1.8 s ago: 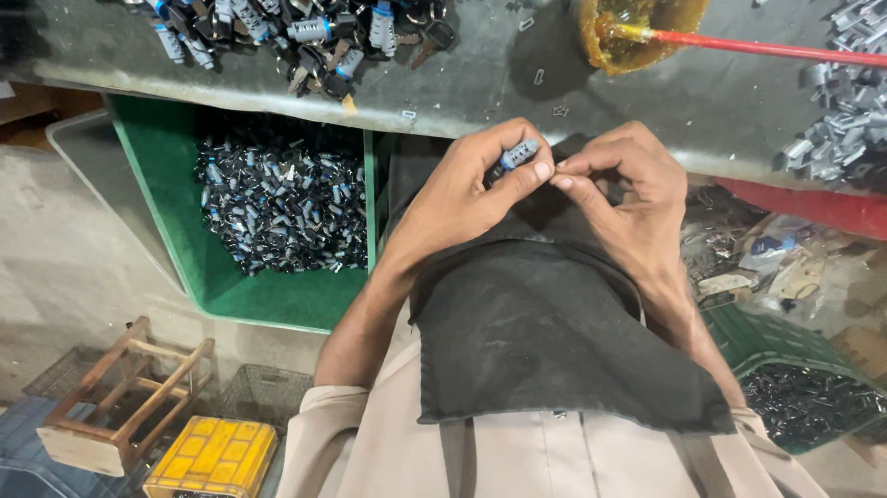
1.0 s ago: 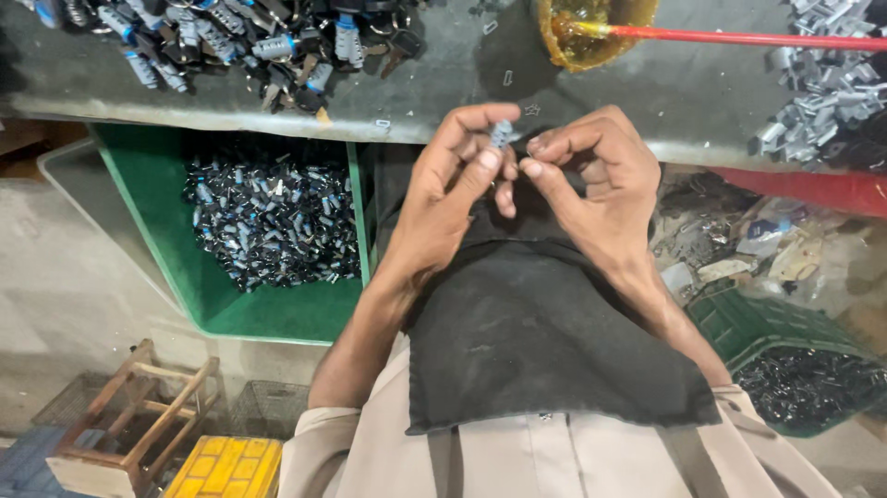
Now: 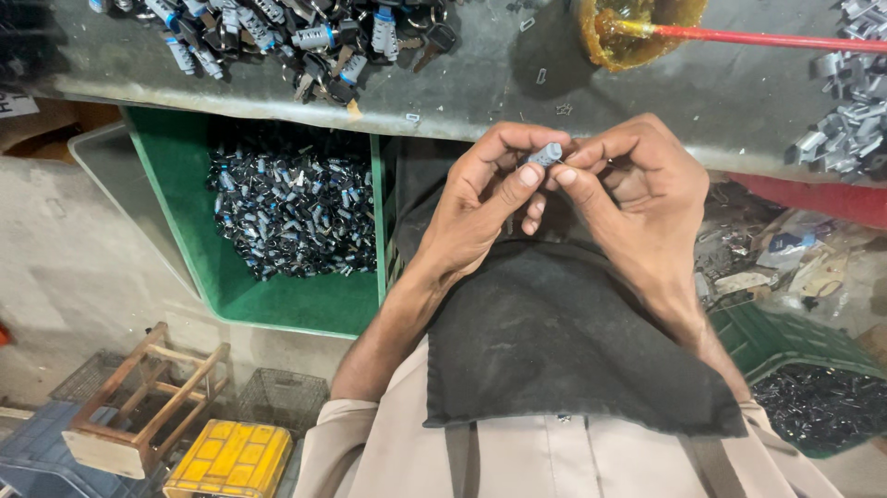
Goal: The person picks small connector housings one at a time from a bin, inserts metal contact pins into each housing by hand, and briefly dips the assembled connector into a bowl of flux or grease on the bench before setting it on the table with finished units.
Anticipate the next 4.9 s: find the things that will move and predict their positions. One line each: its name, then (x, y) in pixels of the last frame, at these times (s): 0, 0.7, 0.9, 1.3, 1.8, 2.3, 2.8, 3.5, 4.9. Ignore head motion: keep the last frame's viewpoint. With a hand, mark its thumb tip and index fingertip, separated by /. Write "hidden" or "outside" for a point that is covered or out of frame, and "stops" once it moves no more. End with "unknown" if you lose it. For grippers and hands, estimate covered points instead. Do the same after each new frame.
red-handled grease brush: (759, 39) (769, 39) (784, 54) (790, 59) (784, 60) (784, 60) (784, 60) (784, 60) (822, 72)
grey-blue lock cylinder with keys: (546, 156) (565, 122) (582, 79) (580, 61) hidden hidden hidden hidden hidden
grey-blue lock cylinder with keys: hidden hidden hidden hidden hidden hidden (403, 57) (537, 174) (604, 74)
left hand: (538, 169)/(558, 142) (539, 148)/(554, 120) (553, 98)/(571, 81) (541, 81)/(573, 67) (310, 233)/(299, 226) outside (441, 73)/(432, 58) (521, 180)/(539, 163) (555, 100)/(583, 86)
right hand: (567, 169)/(580, 163) (737, 105)/(818, 43) (790, 81)/(807, 65) (852, 98)/(855, 79) (549, 165)/(549, 125) (530, 164)/(530, 153) (570, 166)/(585, 163) (548, 191)/(565, 179) (839, 85)/(851, 73)

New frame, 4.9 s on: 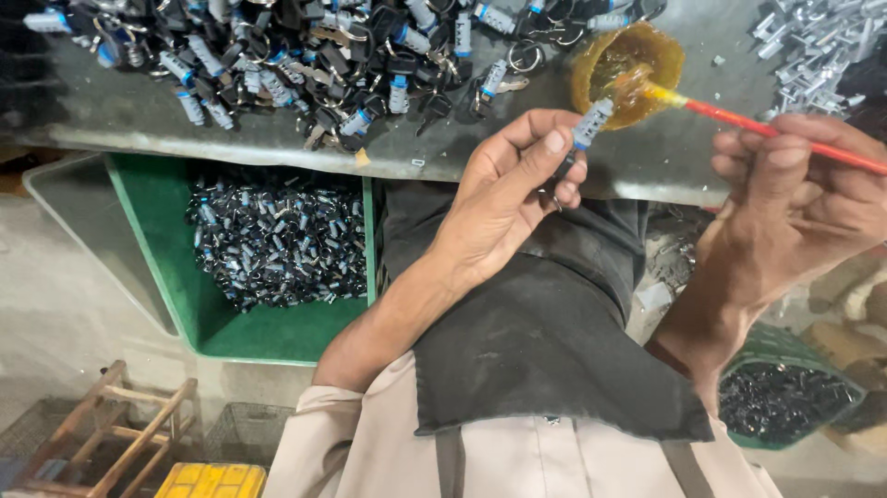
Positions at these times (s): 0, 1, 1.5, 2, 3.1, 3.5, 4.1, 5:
red-handled grease brush: (769, 131) (735, 129) (735, 129) (735, 129) (743, 119) (761, 114) (738, 122) (738, 122)
grey-blue lock cylinder with keys: (492, 80) (501, 102) (520, 220) (525, 217) (565, 113) (572, 139) hidden hidden
left hand: (548, 148)/(570, 134) (501, 115)/(496, 90) (517, 219)/(527, 216) (515, 219)/(530, 195) (538, 128)/(559, 112) (550, 169)/(573, 153) (488, 57)/(487, 39) (553, 221)/(553, 219)
right hand: (782, 140)/(789, 128) (541, 201)/(536, 184) (582, 199)/(587, 201) (547, 229)/(561, 219) (766, 143)/(781, 133) (803, 138)/(797, 116) (553, 202)/(555, 163) (563, 224)/(574, 214)

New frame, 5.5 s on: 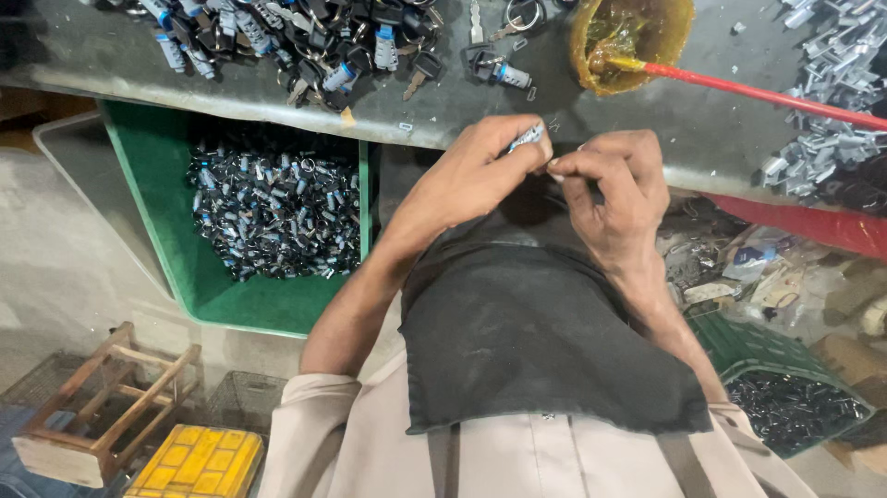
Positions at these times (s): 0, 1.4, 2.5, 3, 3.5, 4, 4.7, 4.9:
grey-blue lock cylinder with keys: (524, 138) (544, 176) (451, 233) hidden hidden hidden hidden hidden
grey-blue lock cylinder with keys: (510, 75) (510, 75) (510, 75) (496, 98) (513, 169) (523, 173) (526, 180) (513, 193)
left hand: (546, 146)/(537, 153) (531, 181)/(553, 171) (444, 236)/(448, 209) (490, 106)/(480, 80) (501, 183)/(513, 155) (508, 183)/(525, 162) (510, 181)/(541, 166) (510, 207)/(516, 181)
right hand: (559, 164)/(568, 161) (553, 184)/(582, 167) (600, 166)/(600, 137) (517, 169)/(515, 149) (533, 191)/(546, 179) (539, 193)/(552, 184) (534, 188)/(554, 174) (544, 191)/(557, 163)

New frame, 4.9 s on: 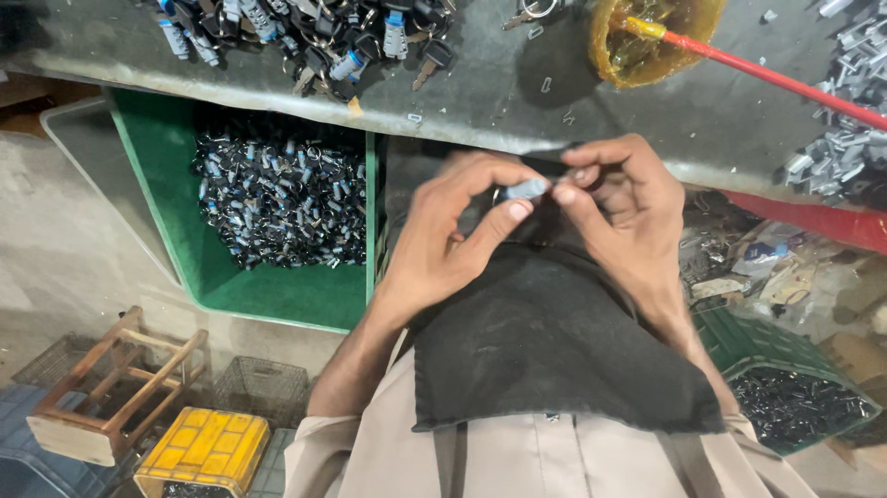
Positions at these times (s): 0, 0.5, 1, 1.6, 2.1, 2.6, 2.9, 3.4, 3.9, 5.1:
red-handled grease brush: (762, 73) (762, 73) (762, 73) (762, 73) (762, 73) (762, 73) (762, 73) (762, 73) (762, 73) (796, 98)
grey-blue lock cylinder with keys: (524, 190) (467, 190) (518, 172) (541, 141) (523, 159) (516, 165) (534, 126) (546, 157) (549, 164) (591, 73)
left hand: (521, 204)/(528, 176) (469, 200)/(482, 187) (526, 180)/(534, 173) (563, 150)/(555, 145) (554, 171)/(553, 170) (543, 173)/(536, 184) (550, 125)/(539, 115) (540, 172)/(555, 150) (541, 178)/(564, 152) (549, 94)/(581, 82)
right hand: (555, 186)/(570, 157) (555, 164)/(568, 117) (571, 171)/(575, 156) (576, 162)/(590, 152) (561, 183)/(574, 168) (550, 193)/(559, 180) (574, 149)/(590, 140) (559, 168)/(578, 165) (564, 177)/(583, 167) (814, 109)/(821, 98)

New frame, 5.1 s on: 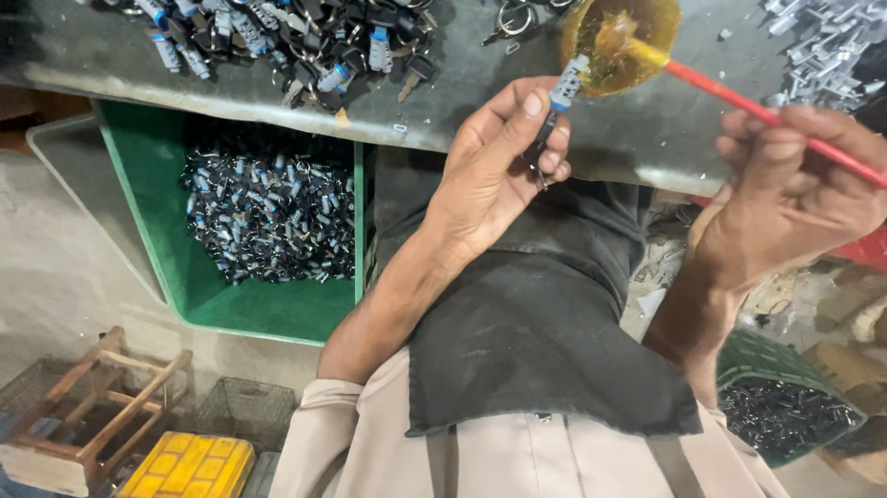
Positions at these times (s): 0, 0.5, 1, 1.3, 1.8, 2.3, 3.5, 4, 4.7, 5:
red-handled grease brush: (751, 107) (727, 108) (727, 108) (727, 108) (727, 108) (727, 108) (755, 104) (738, 103) stops
grey-blue lock cylinder with keys: hidden hidden hidden hidden (465, 77) (535, 165) (560, 86) hidden hidden hidden
left hand: (527, 106)/(557, 95) (338, 200)/(333, 187) outside (486, 37)/(468, 4) (473, 100)/(474, 79) (520, 176)/(543, 158) (532, 99)/(557, 98) (417, 99)/(409, 83) unknown
right hand: (769, 117)/(776, 108) (526, 185)/(526, 139) (521, 185)/(526, 174) (538, 183)/(552, 187) (549, 185)/(559, 184) (546, 181)/(568, 180) (782, 121)/(785, 112) (538, 185)/(540, 149) (560, 182)/(573, 186) (549, 176)/(561, 169)

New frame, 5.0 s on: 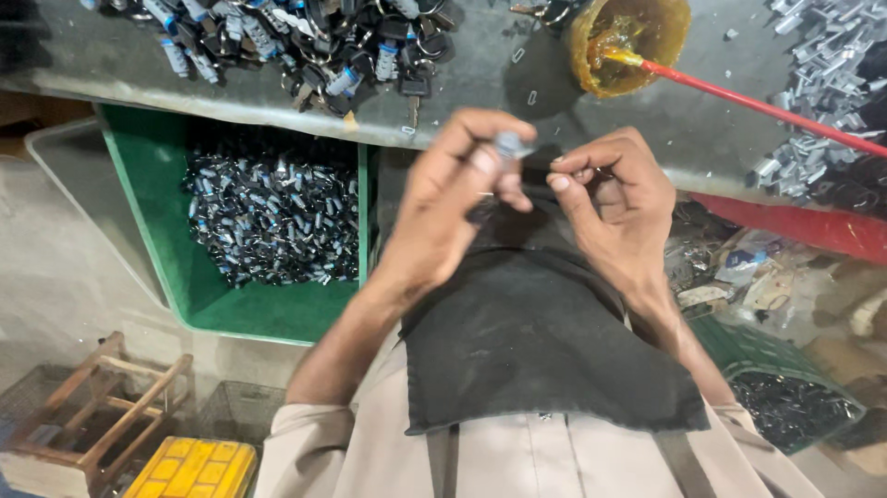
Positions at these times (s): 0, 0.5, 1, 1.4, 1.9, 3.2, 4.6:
red-handled grease brush: (748, 102) (748, 102) (748, 102) (788, 97) (770, 112) (764, 99) (764, 99)
grey-blue lock cylinder with keys: (506, 147) (538, 164) (546, 189) (560, 146) (581, 98) hidden hidden
left hand: (487, 149)/(507, 133) (529, 183)/(539, 157) (529, 191)/(550, 169) (536, 160)/(550, 138) (545, 117)/(569, 106) (504, 20)/outside (550, 132)/(531, 132)
right hand: (556, 175)/(568, 168) (552, 179)/(569, 174) (566, 191)/(605, 146) (754, 90)/(764, 79) (790, 116)/(781, 110) (553, 178)/(551, 162) (559, 166)/(572, 155)

